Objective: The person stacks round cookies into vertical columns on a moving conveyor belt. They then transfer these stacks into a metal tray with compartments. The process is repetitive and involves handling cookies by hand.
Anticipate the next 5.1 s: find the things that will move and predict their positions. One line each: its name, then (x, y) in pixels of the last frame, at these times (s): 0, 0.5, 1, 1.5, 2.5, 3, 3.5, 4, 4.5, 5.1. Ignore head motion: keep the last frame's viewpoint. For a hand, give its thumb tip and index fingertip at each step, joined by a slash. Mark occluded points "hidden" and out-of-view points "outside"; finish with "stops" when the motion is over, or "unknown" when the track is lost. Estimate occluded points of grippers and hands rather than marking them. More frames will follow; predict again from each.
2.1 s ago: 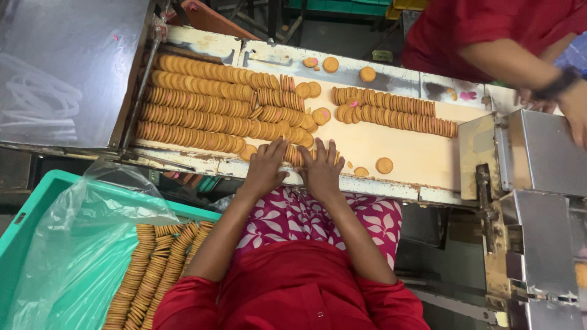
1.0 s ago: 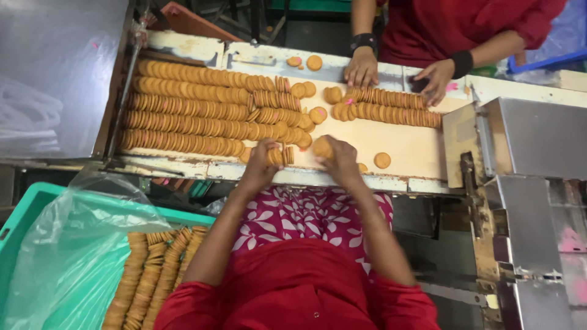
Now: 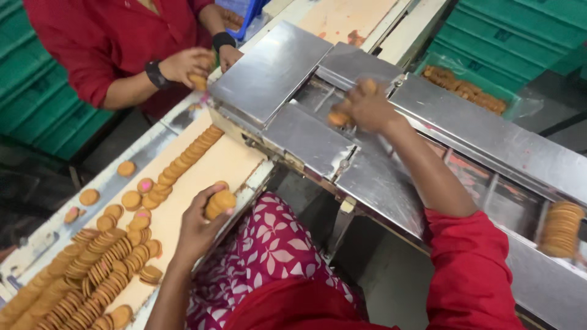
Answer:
stack of round cookies: (351, 104) (368, 126) hidden hidden hidden hidden hidden hidden hidden hidden
stack of round cookies: (219, 203) (254, 202) (167, 280) (124, 329) (165, 231) (332, 97) (397, 124) (437, 150) (427, 156) hidden
short stack of round cookies: (150, 274) (150, 274) (150, 274) (150, 274) (174, 184) (345, 89) hidden hidden hidden hidden
small bunch of round cookies: hidden hidden hidden hidden hidden hidden hidden (348, 157) (236, 203) (160, 245)
left hand: (230, 211)/(220, 189) (265, 210)/(259, 186) (164, 257)/(181, 244) (114, 324)/(127, 307) (166, 209)/(167, 203) (338, 109)/(323, 87) (392, 148)/(384, 111) (360, 165)/(352, 138) (228, 195)/(226, 187) (143, 288)/(127, 278)
right hand: (349, 122)/(334, 105) (370, 105)/(359, 84) (163, 266)/(149, 257) (142, 249)/(131, 234) (179, 195)/(168, 176) (345, 103)/(337, 82) (411, 121)/(402, 106) (449, 134)/(440, 123) (247, 211)/(237, 193) (162, 244)/(152, 238)

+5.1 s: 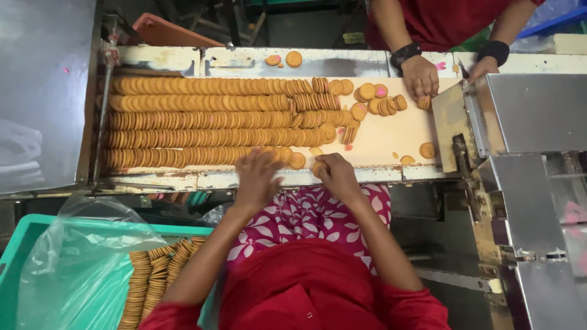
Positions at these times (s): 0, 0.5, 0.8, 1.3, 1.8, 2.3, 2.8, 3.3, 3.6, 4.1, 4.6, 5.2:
stack of round cookies: (275, 155) (283, 158) (274, 162) (300, 160) (342, 153) outside outside outside hidden hidden hidden hidden
stack of round cookies: (231, 156) (247, 156) (234, 156) (263, 160) (271, 162) (370, 189) outside outside outside hidden hidden hidden
left hand: (283, 183)/(284, 167) (252, 171)/(251, 146) (228, 164)/(230, 149) (279, 178)/(278, 149) (281, 175)/(277, 154) (353, 193)/(351, 165) outside (496, 277)/(526, 253) (372, 227)/(382, 207) (328, 152)/(328, 130) (323, 142)/(322, 123) (313, 151)/(312, 132)
right hand: (321, 169)/(319, 158) (297, 172)/(299, 149) (280, 175)/(288, 148) (286, 175)/(285, 150) (336, 166)/(346, 137) outside outside outside (428, 210)/(434, 197) (361, 141)/(369, 118) (342, 141)/(351, 120) (335, 152)/(341, 128)

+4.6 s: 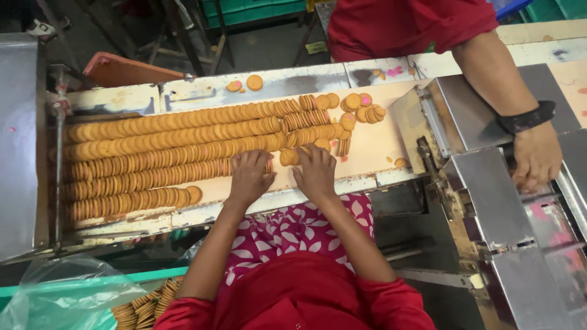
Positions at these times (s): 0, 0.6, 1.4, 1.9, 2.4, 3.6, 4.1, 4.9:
stack of round cookies: (252, 165) (252, 165) (262, 180) (267, 179) (283, 179) outside outside outside
stack of round cookies: (216, 168) (216, 168) (224, 178) (228, 180) (240, 186) (554, 221) outside outside
left hand: (275, 174)/(270, 156) (265, 186)/(260, 168) (253, 193)/(251, 172) (219, 189)/(223, 169) (258, 205)/(251, 178) (534, 233)/(554, 207) outside outside/(547, 317)
right hand: (294, 171)/(299, 149) (289, 182)/(291, 158) (270, 196)/(269, 173) (278, 191)/(272, 167) (265, 200)/(264, 176) outside outside outside

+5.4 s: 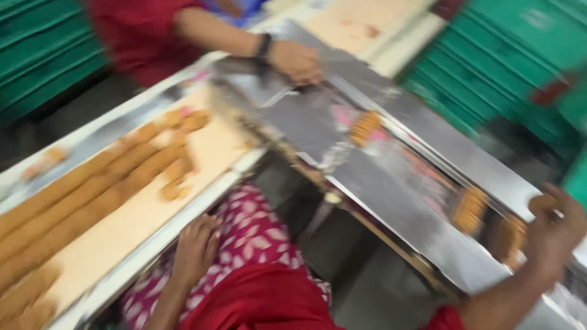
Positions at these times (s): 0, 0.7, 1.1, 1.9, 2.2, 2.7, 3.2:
round sandwich cookie: (541, 204) (187, 197) (174, 191) hidden hidden hidden hidden
stack of round cookies: hidden (118, 180) (110, 181) (122, 194) (144, 188) (137, 195) (257, 96)
stack of round cookies: hidden (85, 204) (85, 204) (97, 213) (113, 209) (109, 217) (129, 207)
left hand: (221, 235)/(222, 221) (144, 193)/(132, 178) (132, 188)/(122, 169) (94, 227)/(80, 206) (122, 217)/(100, 196) (124, 220)/(103, 203) (140, 212)/(124, 195)
right hand: (538, 216)/(541, 200) (190, 194)/(180, 187) (174, 189)/(168, 182) (134, 208)/(123, 180) (137, 209)/(124, 185) (132, 218)/(118, 197) (261, 119)/(254, 86)

